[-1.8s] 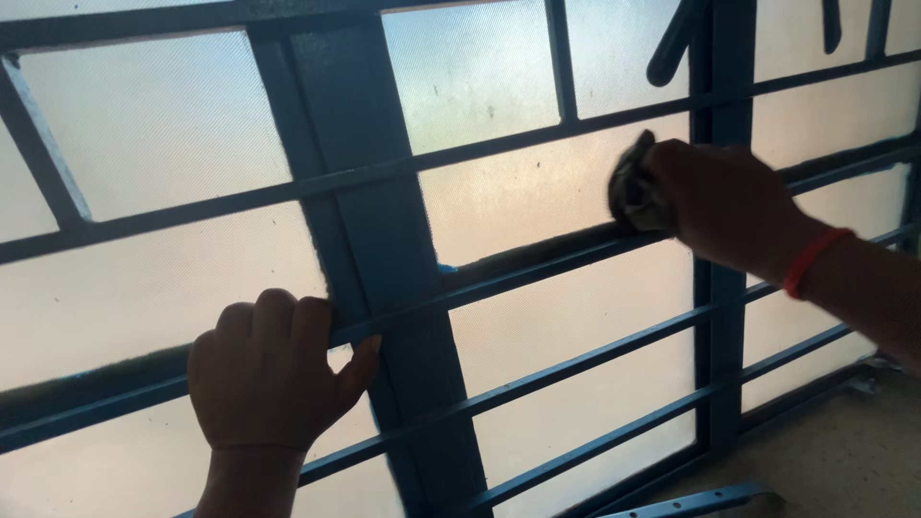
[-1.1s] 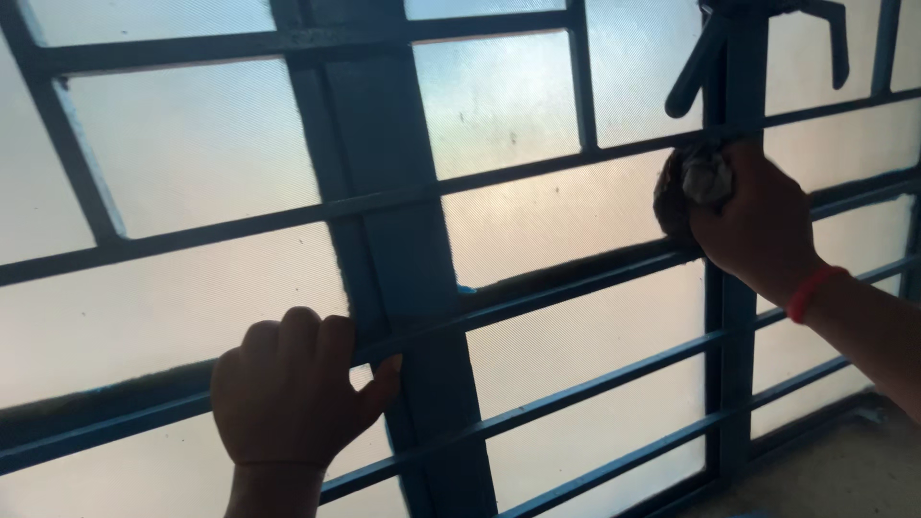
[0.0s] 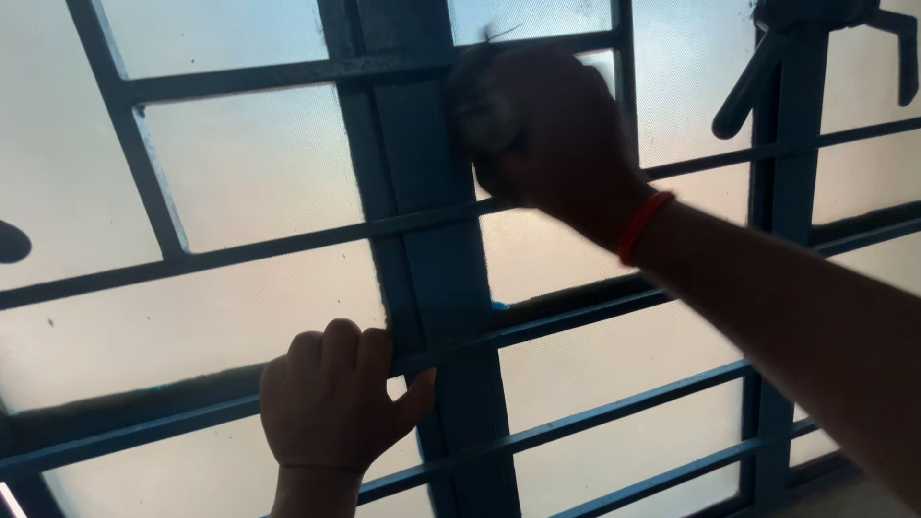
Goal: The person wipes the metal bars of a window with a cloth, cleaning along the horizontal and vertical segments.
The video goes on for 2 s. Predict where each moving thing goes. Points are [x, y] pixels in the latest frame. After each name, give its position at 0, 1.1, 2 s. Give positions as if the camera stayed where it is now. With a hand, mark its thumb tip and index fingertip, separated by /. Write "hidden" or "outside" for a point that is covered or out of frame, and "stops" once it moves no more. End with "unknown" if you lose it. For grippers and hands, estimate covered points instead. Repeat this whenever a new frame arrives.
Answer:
crumpled grey cloth: [485, 115] [644, 80] [629, 9]
left hand: [426, 354]/[370, 368] [421, 380]/[372, 364] [408, 395]/[351, 385]
right hand: [469, 148]/[484, 91] [620, 103]/[659, 37] [636, 8]/outside

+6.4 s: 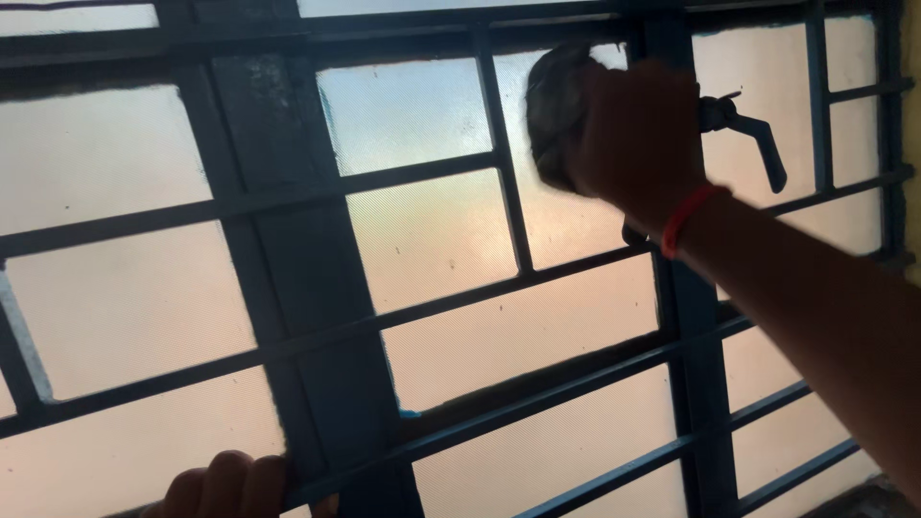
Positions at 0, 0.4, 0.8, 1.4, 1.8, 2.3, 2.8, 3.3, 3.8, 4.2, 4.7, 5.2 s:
crumpled grey cloth: [558, 118] [597, 110] [562, 164] [531, 178] [533, 179] [545, 211] [578, 200] [529, 210] [590, 196] [562, 223] [683, 214] [608, 214]
blue window latch handle: [635, 227] [635, 227] hidden hidden hidden hidden hidden hidden hidden hidden [654, 181] [590, 130]
left hand: [319, 481]/[272, 481] [323, 487]/[274, 475] [300, 442]/[254, 430] [233, 231]/[166, 199] [241, 233]/[163, 230] [233, 235]/[150, 242] [261, 204]/[165, 193] [440, 246]/[376, 159] [428, 245]/[372, 161] stops
right hand: [552, 135]/[587, 90] [597, 120]/[626, 62] [558, 187]/[573, 132] [533, 204]/[555, 155] [525, 205]/[548, 158] [551, 253]/[562, 202] [577, 232]/[598, 190] [528, 241]/[543, 203] [597, 234]/[610, 196] [571, 254]/[579, 218] [663, 233]/[694, 199] [600, 229]/[621, 187]

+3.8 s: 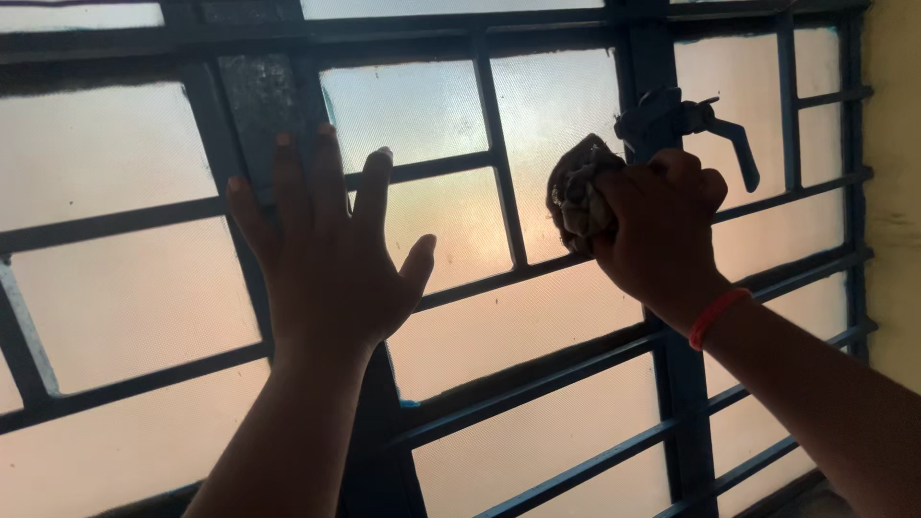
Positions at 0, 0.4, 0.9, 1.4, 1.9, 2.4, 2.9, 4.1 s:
crumpled grey cloth: [580, 194] [555, 220] [667, 212] [598, 212] [560, 222] [549, 223] [585, 214] [429, 241]
blue window latch handle: hidden hidden [640, 180] [581, 131] stops
left hand: [428, 241]/[373, 160] [427, 244]/[372, 158] [428, 242]/[368, 159] [428, 240]/[370, 156] [428, 244]/[371, 162] [428, 243]/[370, 160] [428, 242]/[368, 160] [460, 287]/[425, 189]
right hand: [587, 231]/[599, 194] [564, 250]/[571, 216] [649, 230]/[677, 197] [590, 226]/[610, 186] [558, 240]/[577, 203] [543, 249]/[568, 209] [570, 238]/[599, 190] [422, 263]/[424, 219]

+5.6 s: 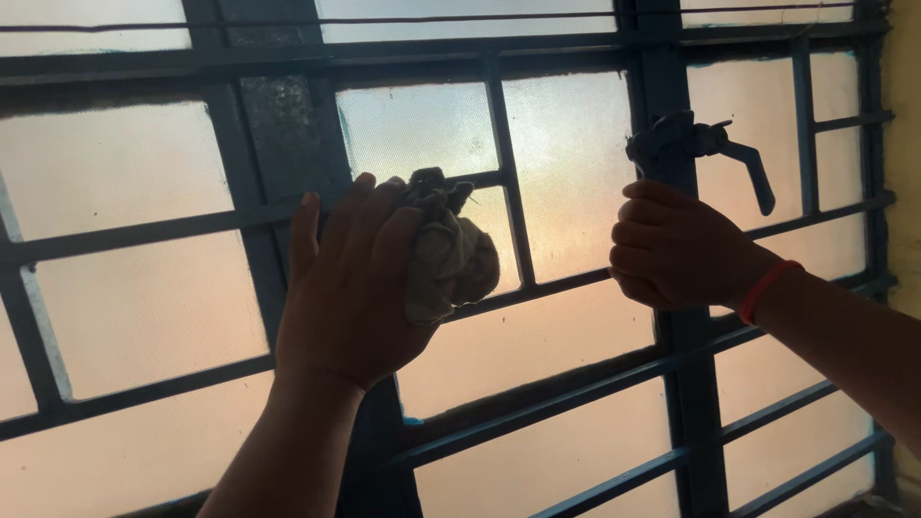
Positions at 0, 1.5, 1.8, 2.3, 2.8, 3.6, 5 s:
crumpled grey cloth: [448, 248] [446, 243] [448, 243] [445, 245] [449, 246] [448, 247] [526, 101]
blue window latch handle: [648, 176] [676, 192] [682, 184] [665, 171] [660, 172] [643, 175] hidden
left hand: [452, 276]/[416, 208] [456, 265]/[411, 200] [457, 266]/[413, 202] [457, 274]/[414, 198] [459, 273]/[414, 200] [457, 273]/[414, 201] [459, 281]/[397, 195]
right hand: [607, 258]/[634, 262] [664, 239]/[709, 258] [679, 221]/[713, 251] [640, 185]/[665, 162] [639, 168]/[645, 164] [626, 166]/[624, 181] [532, 132]/[528, 106]

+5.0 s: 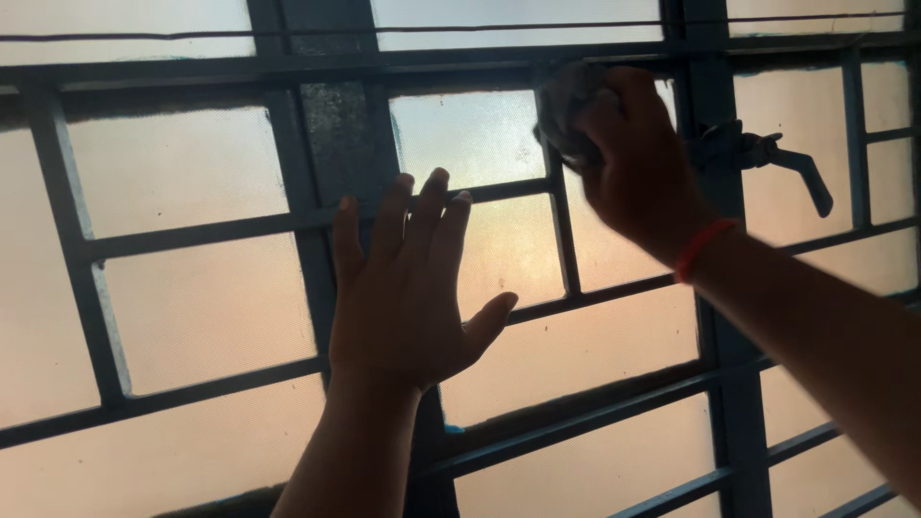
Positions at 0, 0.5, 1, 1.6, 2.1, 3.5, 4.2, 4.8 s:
crumpled grey cloth: [573, 112] [574, 99] [583, 93] [580, 85] [595, 84] [450, 102] [461, 91] [450, 86]
left hand: [509, 291]/[448, 204] [507, 290]/[447, 205] [503, 291]/[446, 206] [500, 288]/[446, 204] [489, 275]/[433, 199] [324, 240]/[274, 211] [241, 240]/[193, 232] [244, 240]/[192, 224]
right hand: [577, 144]/[576, 118] [570, 146]/[571, 124] [580, 138]/[584, 111] [576, 126]/[586, 104] [588, 120]/[603, 95] [457, 129]/[468, 121] [475, 129]/[476, 111] [458, 105]/[461, 102]

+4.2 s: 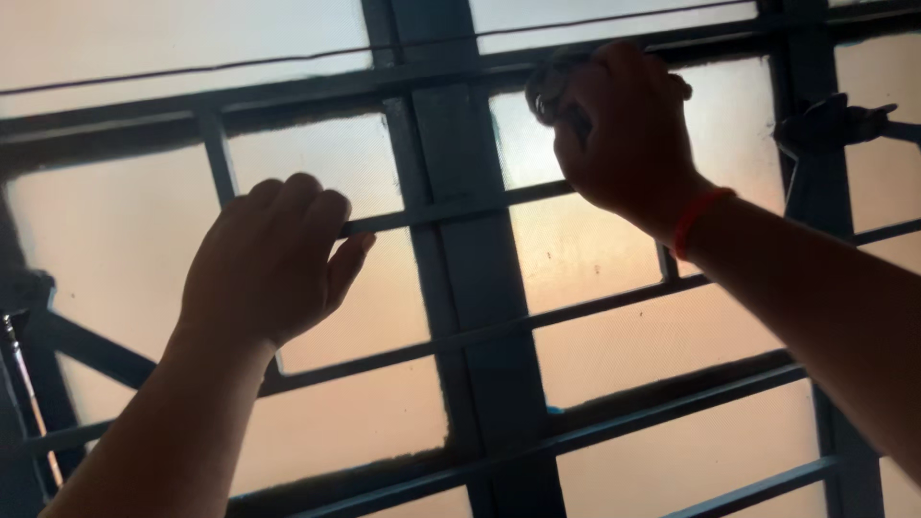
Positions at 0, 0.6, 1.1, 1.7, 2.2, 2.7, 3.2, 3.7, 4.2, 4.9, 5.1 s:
crumpled grey cloth: [558, 86] [546, 82] [573, 103] [556, 215] [588, 228] [606, 202] [519, 234] [586, 218] [553, 214] [530, 223] [518, 218]
left hand: [362, 237]/[321, 231] [365, 236]/[321, 224] [366, 240]/[321, 227] [366, 298]/[315, 225] [338, 329]/[265, 282] [335, 323]/[261, 292] [335, 327]/[269, 307] [335, 330]/[272, 321] [345, 329]/[273, 324] [343, 328]/[279, 332] [341, 333]/[276, 333]
right hand: [570, 122]/[573, 105] [554, 100]/[558, 96] [579, 137]/[583, 127] [534, 284]/[532, 266] [559, 271]/[562, 247] [594, 247]/[600, 222] [509, 289]/[513, 273] [572, 264]/[580, 244] [540, 253]/[546, 235] [504, 271]/[512, 253] [508, 244]/[521, 228]

